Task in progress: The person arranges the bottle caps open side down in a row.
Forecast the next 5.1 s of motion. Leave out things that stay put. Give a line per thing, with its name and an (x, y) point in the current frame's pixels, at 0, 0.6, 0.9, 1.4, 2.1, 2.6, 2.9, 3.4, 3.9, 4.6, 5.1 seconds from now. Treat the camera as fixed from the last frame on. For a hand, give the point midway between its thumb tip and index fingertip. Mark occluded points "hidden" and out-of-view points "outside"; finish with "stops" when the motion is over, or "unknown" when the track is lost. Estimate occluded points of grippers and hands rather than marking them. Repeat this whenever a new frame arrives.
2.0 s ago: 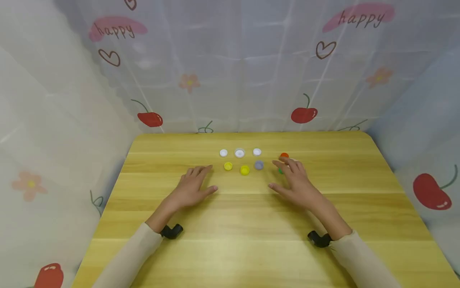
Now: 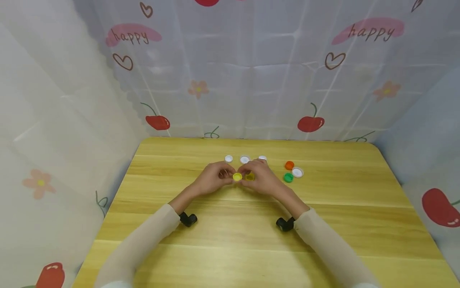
small yellow printed bottle cap: (237, 177) (240, 180) (240, 184) (240, 178) (241, 179) (243, 178) (239, 182) (215, 198) (206, 203) stops
left hand: (238, 179) (238, 178) (237, 184) (237, 180) (238, 181) (242, 181) (239, 185) (215, 200) (205, 204) (212, 183) (228, 158)
right hand: (240, 179) (244, 181) (245, 185) (243, 179) (246, 181) (247, 180) (243, 185) (219, 200) (208, 204) (224, 180) (233, 159)

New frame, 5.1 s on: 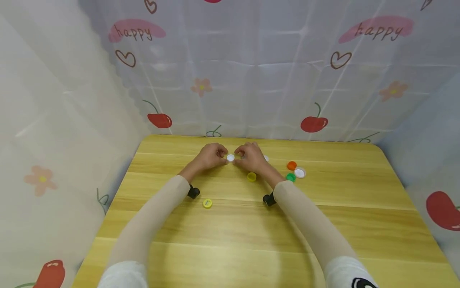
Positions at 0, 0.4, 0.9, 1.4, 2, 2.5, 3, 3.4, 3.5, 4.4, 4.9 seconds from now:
white printed bottle cap: (230, 158) (231, 156) (232, 156) (239, 172) (244, 181) (243, 181) (242, 181) (242, 182) (244, 179) (234, 195) (220, 200)
left hand: (230, 158) (231, 158) (233, 157) (238, 174) (241, 180) (240, 182) (240, 182) (242, 184) (244, 182) (233, 198) (219, 202)
right hand: (236, 158) (234, 159) (235, 157) (242, 174) (248, 183) (247, 182) (249, 183) (248, 183) (249, 180) (236, 198) (222, 203)

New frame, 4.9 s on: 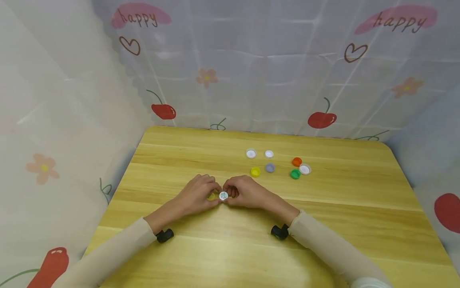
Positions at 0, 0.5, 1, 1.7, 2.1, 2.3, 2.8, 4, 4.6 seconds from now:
plain yellow bottle cap: (255, 172) (255, 172) (256, 172) (257, 173) (257, 172) (257, 176) (259, 188) (259, 191) (261, 186)
left hand: (223, 197) (224, 200) (238, 187) (257, 174) (257, 173) (256, 178) (257, 190) stops
right hand: (226, 198) (226, 200) (248, 179) (260, 175) (259, 175) (260, 179) (262, 191) stops

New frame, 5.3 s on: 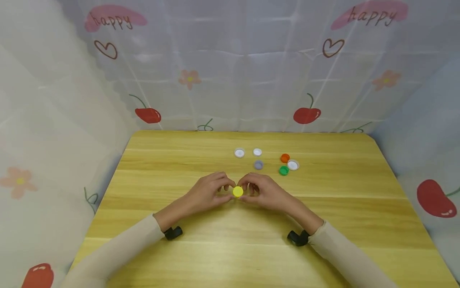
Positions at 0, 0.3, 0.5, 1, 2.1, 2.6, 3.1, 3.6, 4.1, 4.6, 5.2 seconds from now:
plain yellow bottle cap: (238, 191) (229, 197) stops
large white bottle cap: (239, 153) (239, 153) (239, 153) (239, 153) (240, 151) (239, 153) (240, 178) (243, 180) (239, 176) (241, 184) (246, 182)
left hand: (237, 193) (229, 199) (227, 200) (227, 200) (240, 153) (239, 154) (238, 180) (238, 180) (235, 179) (238, 184) (244, 185)
right hand: (241, 195) (232, 201) (231, 201) (232, 199) (244, 153) (242, 154) (243, 180) (247, 182) (249, 177) (247, 184) (250, 183)

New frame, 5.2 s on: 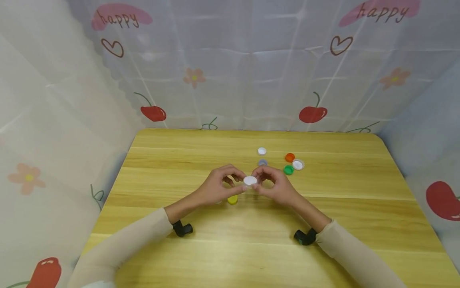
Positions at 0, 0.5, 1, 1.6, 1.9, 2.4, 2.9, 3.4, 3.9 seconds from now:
large white bottle cap: (250, 181) (249, 189) (249, 195) stops
gray bottle cap: (262, 163) (262, 163) (262, 163) (262, 163) (262, 163) (262, 163) (263, 164) (262, 169) (260, 182)
left hand: (248, 184) (248, 192) (247, 197) (248, 199) (247, 195) (260, 167) (264, 165) (263, 170) (260, 184)
right hand: (254, 183) (253, 192) (253, 198) (252, 200) (257, 188) (268, 165) (266, 166) (266, 172) (264, 184)

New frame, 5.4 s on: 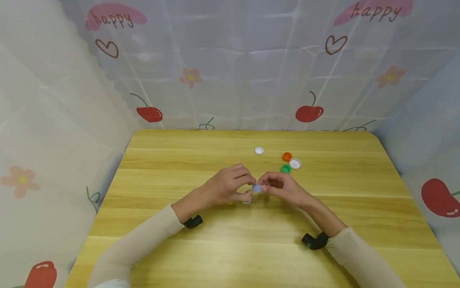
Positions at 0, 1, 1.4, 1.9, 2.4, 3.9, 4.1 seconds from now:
gray bottle cap: (257, 189) (259, 189) (260, 198) stops
small white bottle cap: (259, 150) (259, 150) (259, 150) (259, 150) (259, 150) (258, 167) (259, 177)
left hand: (255, 188) (257, 192) (259, 199) (259, 198) (252, 159) (259, 169) (259, 179)
right hand: (262, 187) (264, 192) (266, 200) (265, 197) (268, 160) (262, 170) (263, 179)

